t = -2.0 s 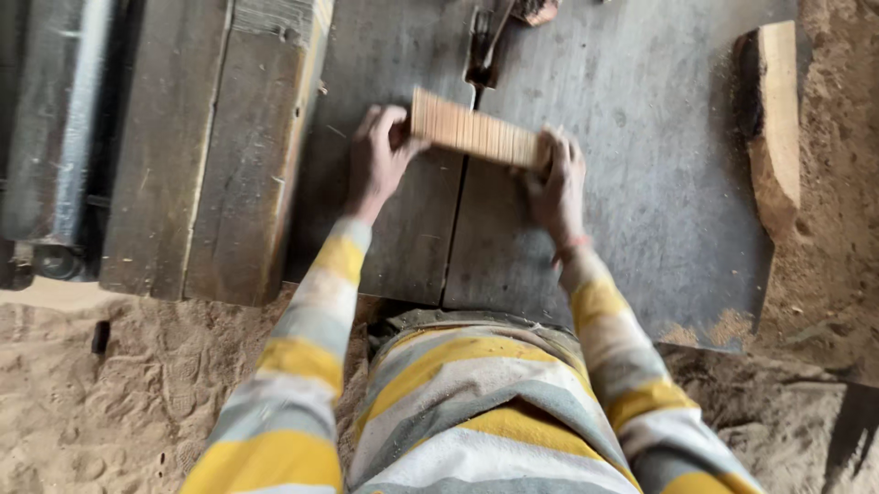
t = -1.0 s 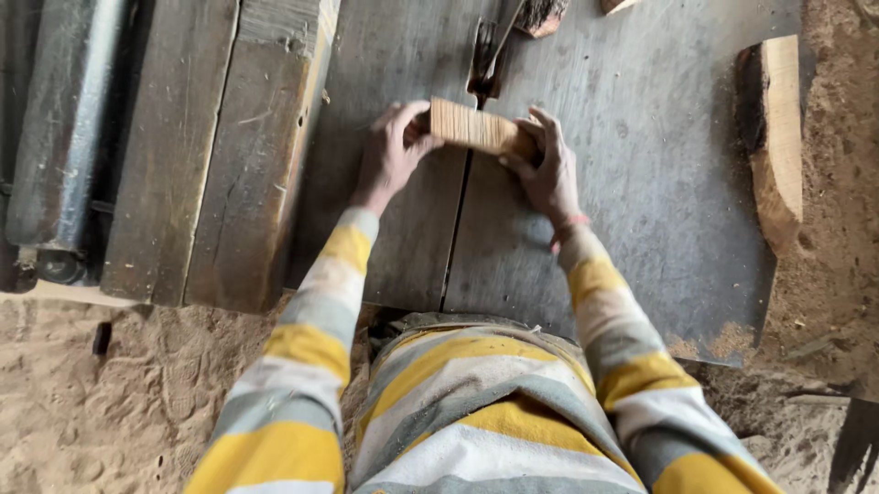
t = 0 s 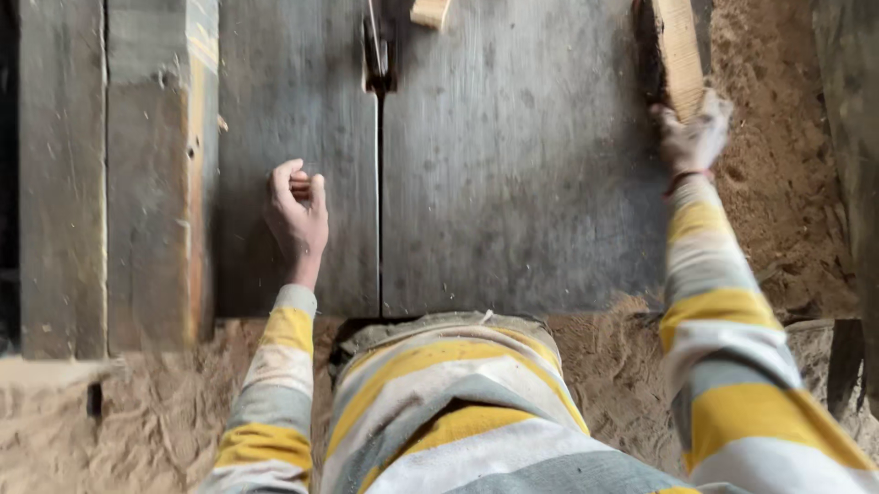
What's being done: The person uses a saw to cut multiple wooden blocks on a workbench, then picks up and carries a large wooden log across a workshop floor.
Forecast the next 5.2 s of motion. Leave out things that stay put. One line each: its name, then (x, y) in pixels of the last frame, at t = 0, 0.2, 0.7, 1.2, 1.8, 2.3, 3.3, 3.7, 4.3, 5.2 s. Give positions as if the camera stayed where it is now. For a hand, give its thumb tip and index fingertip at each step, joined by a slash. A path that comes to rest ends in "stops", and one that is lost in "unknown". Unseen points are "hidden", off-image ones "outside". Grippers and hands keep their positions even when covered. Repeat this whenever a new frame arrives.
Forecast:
wood offcut with thick dark bark: (674, 62) (566, 127) (395, 95) (451, 43) (375, 83) outside hidden hidden hidden hidden
large rounded log slab: hidden hidden hidden hidden hidden hidden hidden hidden (646, 218) (523, 235)
left hand: (317, 174)/(302, 162) (346, 190)/(327, 175) (334, 108)/(306, 96) (309, 55)/(285, 45) (347, 110)/(314, 87) (296, 95)/(269, 82) (646, 177)/(640, 158) (630, 164)/(616, 135) (564, 324)/(556, 240) (441, 347)/(409, 279)
right hand: (650, 109)/(700, 92) (581, 178)/(607, 143) (442, 133)/(462, 77) (468, 88)/(488, 40) (420, 126)/(437, 87) (496, 89)/(525, 64) unknown

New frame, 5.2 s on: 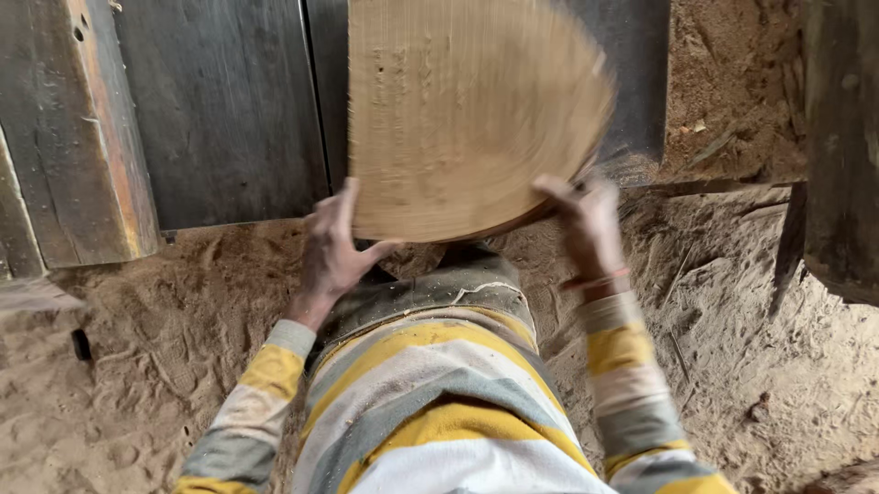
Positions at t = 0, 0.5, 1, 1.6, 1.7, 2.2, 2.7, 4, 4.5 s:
large rounded log slab: (470, 117) (502, 89) (485, 85) (371, 44) (375, 46) outside outside outside outside
left hand: (398, 243)/(357, 176) (341, 167)/(312, 137) (426, 189)/(369, 130) (340, 174)/(260, 111) (341, 169)/(263, 106) (259, 69)/(258, 23) outside (261, 130)/(214, 93) (413, 97)/(369, 43)
right hand: (556, 165)/(556, 188) (556, 221)/(537, 186) (521, 123)/(602, 84) (413, 111)/(482, 66) (412, 107)/(475, 71) (400, 20)/outside outside outside outside

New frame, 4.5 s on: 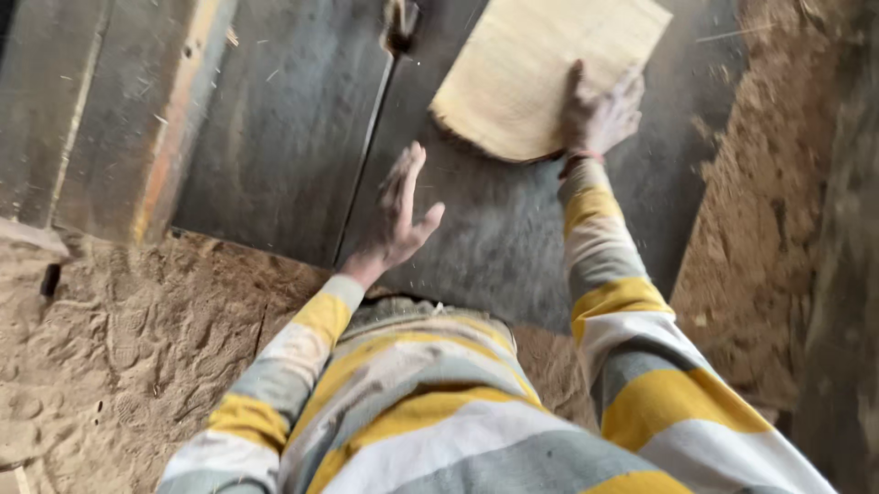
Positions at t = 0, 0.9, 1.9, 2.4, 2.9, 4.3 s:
large rounded log slab: (547, 71) (432, 246) (396, 131) (410, 65) (429, 1) (375, 120)
left hand: (441, 204)/(420, 150) (384, 300)/(325, 251) (330, 225)/(315, 191) (352, 155)/(334, 121) (374, 63)/(360, 33) (323, 224)/(313, 187)
right hand: (576, 63)/(647, 61) (563, 263)/(600, 240) (440, 171)/(499, 153) (462, 100)/(496, 72) (490, 17)/outside (428, 169)/(462, 143)

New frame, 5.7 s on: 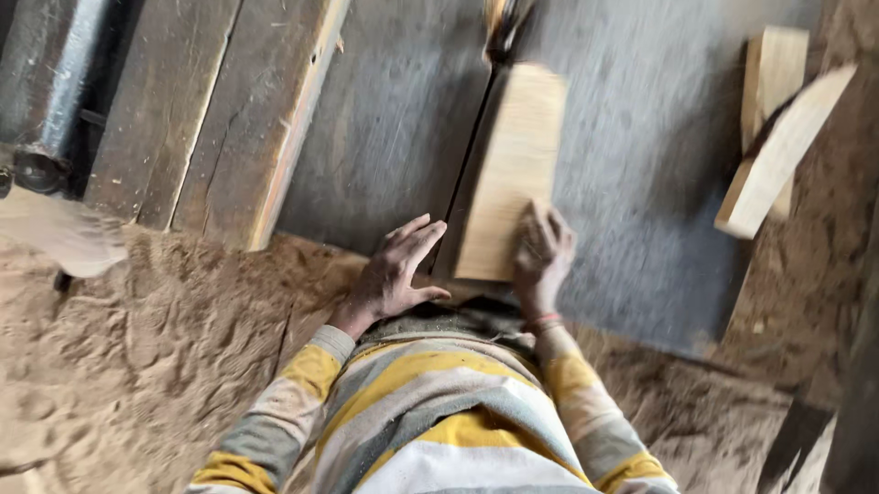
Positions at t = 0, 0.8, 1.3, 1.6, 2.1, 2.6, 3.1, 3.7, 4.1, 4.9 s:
large rounded log slab: (512, 172) (497, 78) (527, 17) (527, 38) hidden hidden hidden hidden hidden hidden
long straight wooden strip: hidden (749, 95) (749, 95) (747, 115) (622, 167) (501, 103) (524, 40) (493, 103) (520, 13) hidden
pair of wooden wedges: hidden hidden hidden hidden hidden (733, 110) (733, 110) (733, 110) (733, 110) (554, 190)
left hand: (448, 292)/(439, 224) (457, 186)/(443, 129) (475, 112)/(446, 80) (443, 200)/(427, 178) (447, 205)/(436, 174) (438, 85)/(420, 56) (460, 12)/outside (453, 112)/(424, 75) (457, 6)/outside (438, 191)/(426, 141)
right hand: (528, 230)/(536, 205) (553, 130)/(562, 110) (585, 19)/(589, 2) (705, 116)/(766, 113) (590, 234)/(634, 211) (540, 168)/(571, 126) (557, 118)/(590, 71) (522, 140)/(570, 98) (556, 71)/(612, 39) (543, 268)/(599, 215)

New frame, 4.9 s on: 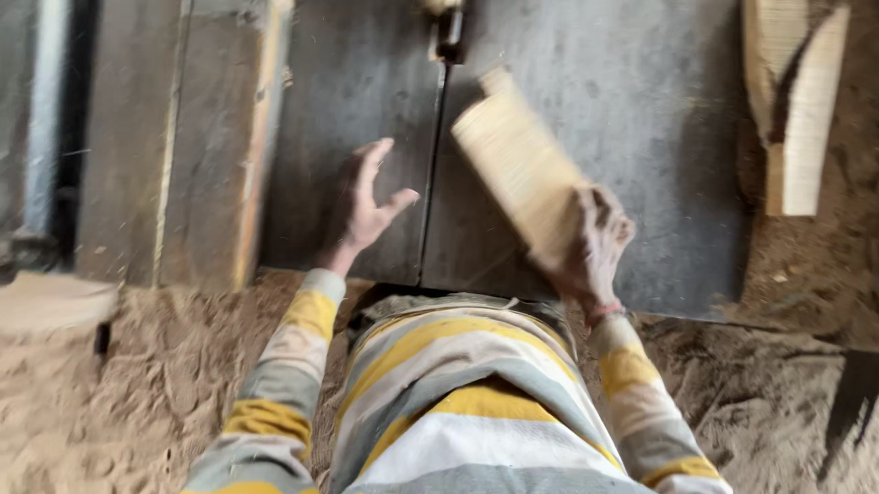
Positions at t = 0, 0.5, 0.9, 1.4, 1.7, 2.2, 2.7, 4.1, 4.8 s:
tapered wooden offcut: (776, 49) (776, 49) (776, 49) (776, 49) (776, 49) (776, 49) (776, 49) (460, 188) (470, 3)
pair of wooden wedges: (525, 172) (460, 74) (472, 17) (491, 140) (447, 129) (446, 41) outside stops
left hand: (408, 195)/(384, 149) (399, 88)/(367, 41) (407, 34)/outside (405, 188)/(375, 133) (414, 161)/(387, 103) (406, 78)/(389, 20) (336, 8)/outside (401, 202)/(397, 162) (395, 1)/outside
right hand: (535, 252)/(581, 188) (502, 147)/(516, 58) (505, 99)/(523, 6) (494, 203)/(524, 123) (481, 186)/(525, 103) (487, 103)/(524, 39) (585, 32)/outside (516, 228)/(520, 173) (519, 68)/(537, 4)

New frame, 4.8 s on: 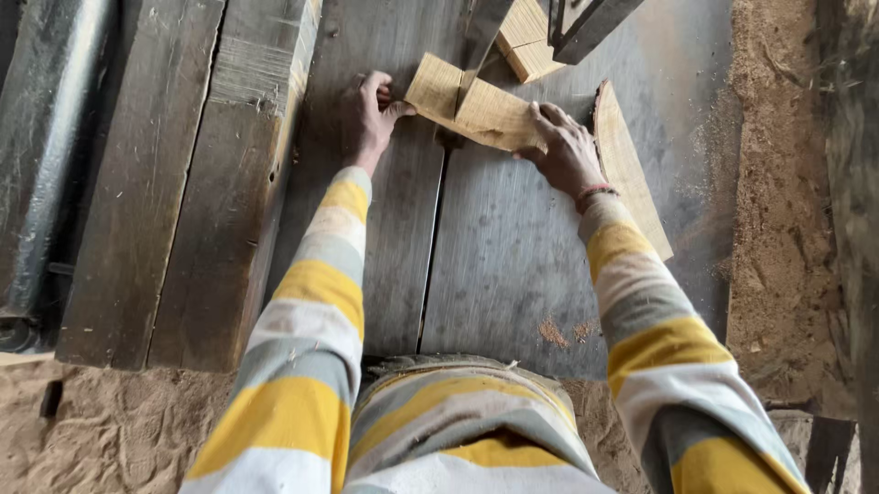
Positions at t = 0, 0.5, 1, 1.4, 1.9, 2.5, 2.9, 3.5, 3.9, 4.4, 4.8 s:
tapered wooden offcut: (481, 110) (464, 239) (454, 145) (478, 83) (508, 91) (508, 91) (508, 91) hidden hidden hidden hidden
curved bark-edged wood strip: (628, 167) (628, 167) (628, 167) (628, 167) (563, 226) (473, 132) (488, 96) (454, 167) (454, 102) (485, 86) (485, 86)
left hand: (403, 89)/(386, 72) (432, 266)/(410, 215) (420, 144)/(393, 123) (409, 87)/(383, 79) (404, 223)/(391, 201) (400, 143)/(398, 96) (387, 97)/(371, 52) (424, 192)/(389, 139) (419, 126)/(367, 66) (411, 280)/(390, 248) (536, 313)/(511, 259)
right hand: (516, 154)/(533, 102) (487, 263)/(510, 211) (497, 164)/(512, 122) (529, 99)/(573, 68) (579, 289)/(600, 250) (510, 175)/(533, 132) (522, 139)/(541, 94) (486, 195)/(517, 154) (510, 134)/(542, 95) (590, 247)/(589, 242) (587, 294)/(589, 286)

